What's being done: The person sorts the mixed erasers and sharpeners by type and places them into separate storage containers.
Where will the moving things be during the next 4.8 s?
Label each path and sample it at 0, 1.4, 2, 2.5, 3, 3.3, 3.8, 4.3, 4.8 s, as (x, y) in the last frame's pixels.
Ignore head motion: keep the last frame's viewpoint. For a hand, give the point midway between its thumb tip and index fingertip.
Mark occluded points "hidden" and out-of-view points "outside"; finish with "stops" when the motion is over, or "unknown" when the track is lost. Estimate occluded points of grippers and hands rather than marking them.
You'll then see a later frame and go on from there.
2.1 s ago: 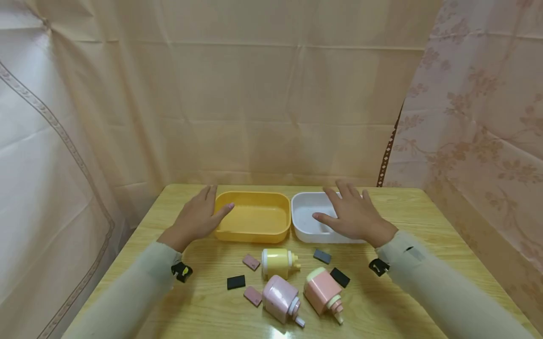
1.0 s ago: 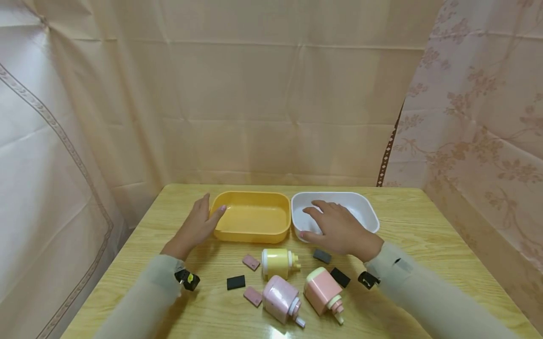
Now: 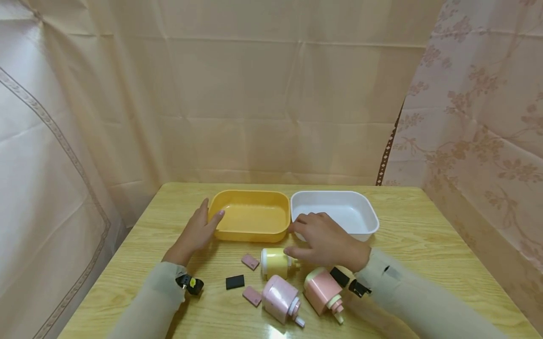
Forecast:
yellow pencil sharpener: (277, 262) (277, 262) (276, 260) (275, 254) (275, 243) (274, 237) (271, 226) (268, 212) (264, 208)
right hand: (287, 242) (284, 264) (286, 262) (285, 256) (286, 247) (283, 240) (278, 226) (276, 214) (269, 209)

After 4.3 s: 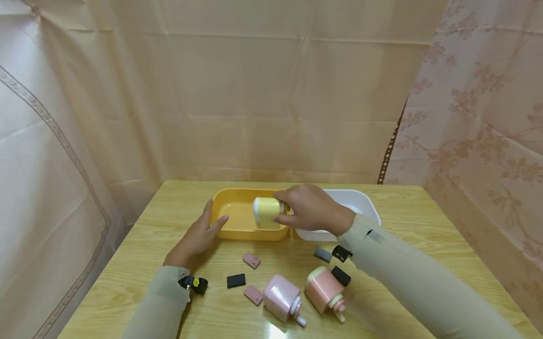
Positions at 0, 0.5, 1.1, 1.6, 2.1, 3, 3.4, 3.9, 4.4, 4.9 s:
yellow pencil sharpener: (269, 212) (265, 208) (259, 206) (258, 205) (255, 209) (251, 216) (250, 217) (248, 218) stops
right hand: (276, 214) (270, 209) (265, 207) (263, 205) (261, 209) (256, 217) (254, 219) (252, 219) stops

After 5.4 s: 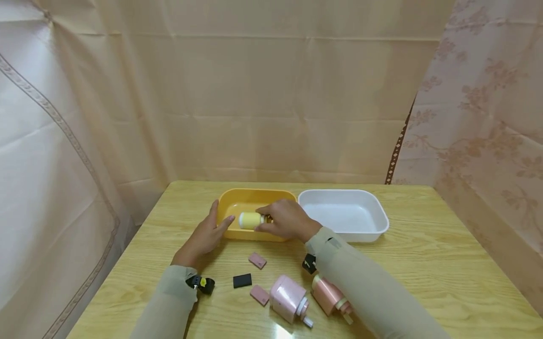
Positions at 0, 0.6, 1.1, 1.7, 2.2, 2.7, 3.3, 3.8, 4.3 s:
right hand: (256, 222) (256, 222) (258, 222) (260, 220) (266, 216) (269, 211) (271, 211) (276, 219) (284, 230)

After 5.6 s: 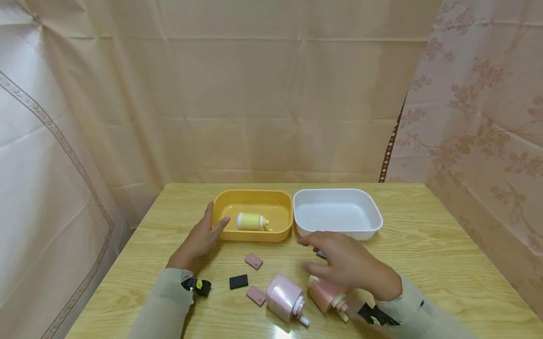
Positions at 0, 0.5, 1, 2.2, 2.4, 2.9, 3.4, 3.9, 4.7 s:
pink and cream pencil sharpener: (327, 293) (327, 293) (327, 293) (327, 290) (327, 289) (326, 286) (320, 277) (315, 263) (309, 247)
right hand: (300, 253) (303, 260) (310, 269) (322, 286) (323, 286) (323, 280) (320, 271) (313, 256) (310, 241)

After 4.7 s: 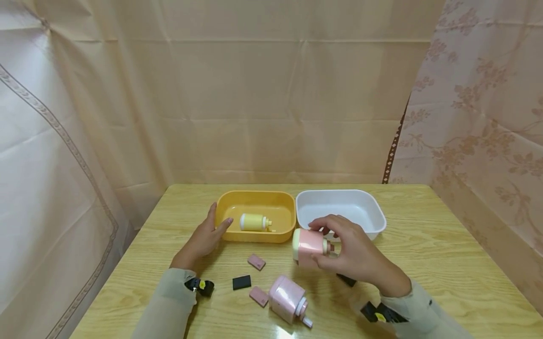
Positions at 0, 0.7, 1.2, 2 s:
pink and cream pencil sharpener: (311, 248) (305, 233) (300, 226) (293, 213)
right hand: (313, 242) (306, 229) (302, 222) (295, 211)

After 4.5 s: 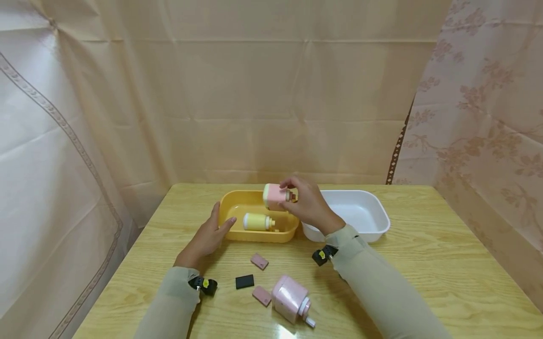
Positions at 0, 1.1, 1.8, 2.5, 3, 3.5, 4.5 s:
pink and cream pencil sharpener: (277, 197) (266, 197) (261, 198) (258, 201) (258, 203) stops
right hand: (280, 196) (271, 197) (265, 200) (264, 204) stops

